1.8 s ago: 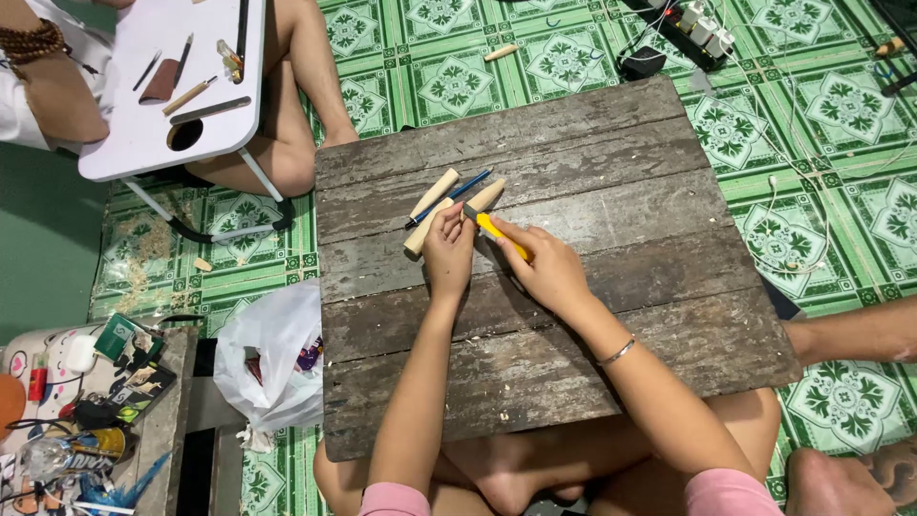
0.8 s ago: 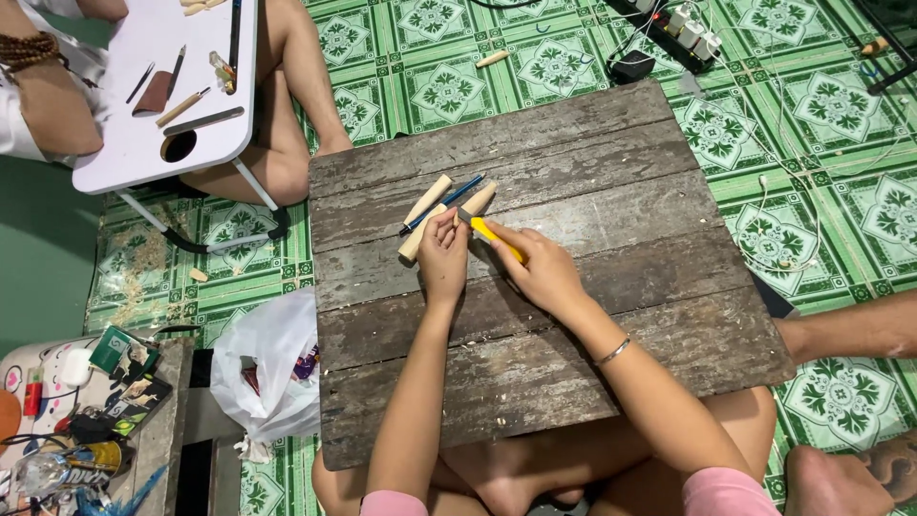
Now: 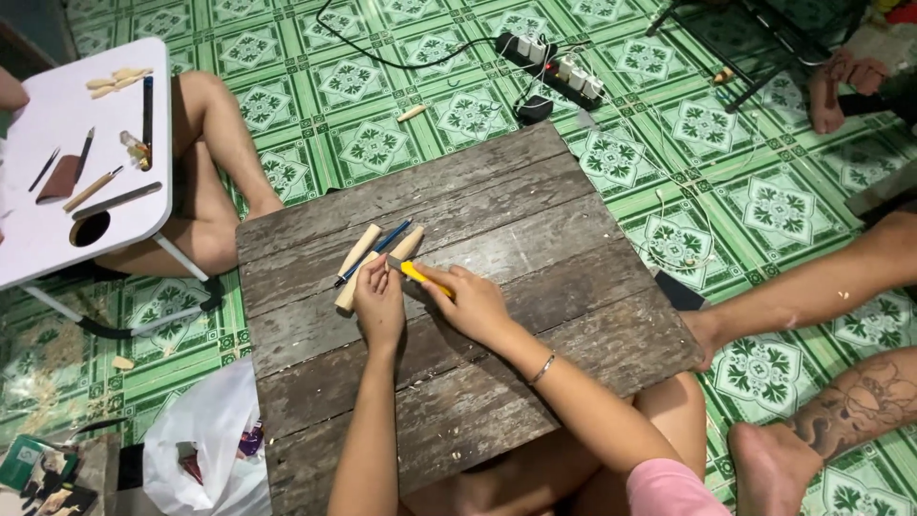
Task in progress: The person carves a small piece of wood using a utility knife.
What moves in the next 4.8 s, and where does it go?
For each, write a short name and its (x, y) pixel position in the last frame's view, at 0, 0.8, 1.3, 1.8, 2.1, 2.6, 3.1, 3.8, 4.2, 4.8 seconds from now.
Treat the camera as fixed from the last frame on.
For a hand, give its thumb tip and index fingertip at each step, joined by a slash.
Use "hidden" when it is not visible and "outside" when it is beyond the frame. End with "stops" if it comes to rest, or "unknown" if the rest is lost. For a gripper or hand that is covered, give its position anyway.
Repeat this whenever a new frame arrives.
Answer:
yellow utility knife: (421, 277) (423, 275) (422, 275) (425, 279) (425, 276) (424, 278) (436, 258) (421, 277) stops
right hand: (426, 286)/(416, 270) (427, 285)/(418, 265) (427, 284)/(419, 264) (428, 288)/(416, 270) (428, 285)/(417, 267) (427, 287)/(418, 268) (435, 269)/(431, 246) (425, 286)/(415, 264) stops

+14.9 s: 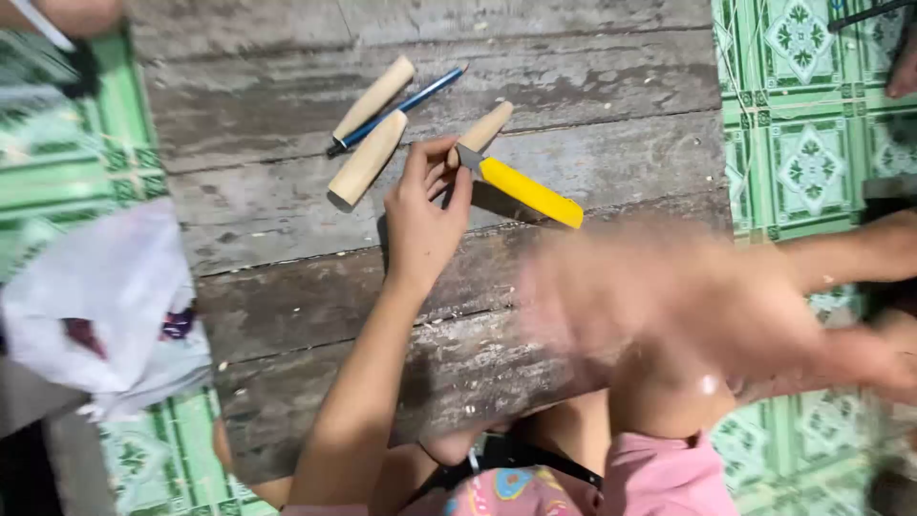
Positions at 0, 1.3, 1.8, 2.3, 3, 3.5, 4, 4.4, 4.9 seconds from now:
yellow utility knife: (524, 189) (504, 216) (496, 213) (496, 211) (496, 211) (599, 175) (488, 213) (487, 212) (565, 179)
small tapered wood piece: (481, 133) (470, 164) (471, 163) (472, 161) (472, 162) (460, 171) (470, 156) (471, 157) (479, 168)
left hand: (465, 174)/(455, 146) (454, 198)/(445, 169) (452, 196)/(446, 169) (454, 197)/(448, 170) (451, 193)/(444, 167) (445, 189)/(435, 164) (448, 193)/(435, 166) (448, 194)/(439, 166) (465, 197)/(450, 172)
right hand: (503, 148)/outside (497, 225)/(487, 196) (492, 222)/(485, 192) (495, 223)/(488, 195) (491, 219)/(492, 191) (577, 179)/(585, 162) (485, 223)/(479, 195) (483, 222)/(479, 194) (559, 177)/(560, 149)

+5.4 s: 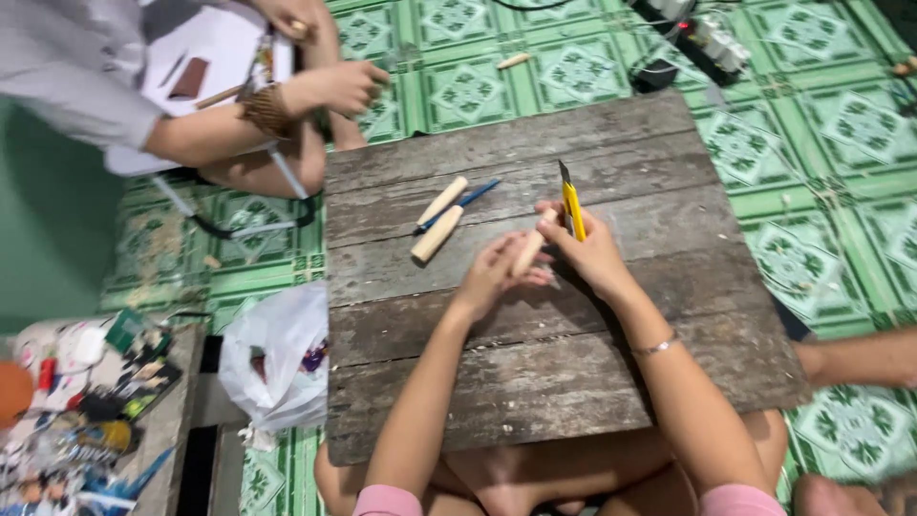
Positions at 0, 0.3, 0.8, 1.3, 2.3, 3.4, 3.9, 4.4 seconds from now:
yellow utility knife: (573, 206) (577, 212) (555, 262) (551, 268) (545, 275) (567, 229) (547, 257) (543, 262)
small tapered wood piece: (533, 244) (519, 257) (504, 247) (506, 249) (507, 244) (509, 242) stops
left hand: (521, 243)/(531, 231) (516, 242)/(530, 232) (503, 235)/(525, 210) (490, 229)/(521, 206) (500, 236)/(509, 204) (488, 258)/(505, 200) (530, 275)/(494, 203) (535, 274)/(494, 201)
right hand: (535, 222)/(539, 207) (561, 214)/(545, 205) (559, 245)/(573, 269) (554, 247)/(560, 265) (550, 250)/(567, 271) (578, 209)/(576, 237) (548, 235)/(561, 255) (545, 242)/(563, 264)

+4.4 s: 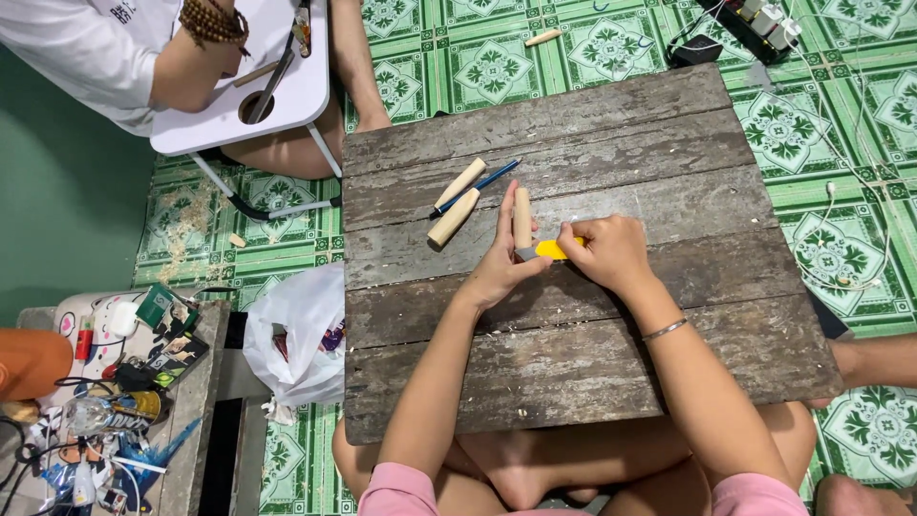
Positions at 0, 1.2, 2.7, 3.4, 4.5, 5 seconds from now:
left hand: (551, 262)/(510, 185) (554, 268)/(514, 191) (557, 266)/(514, 186) (566, 279)/(522, 185) (559, 258)/(516, 186) (565, 279)/(523, 189)

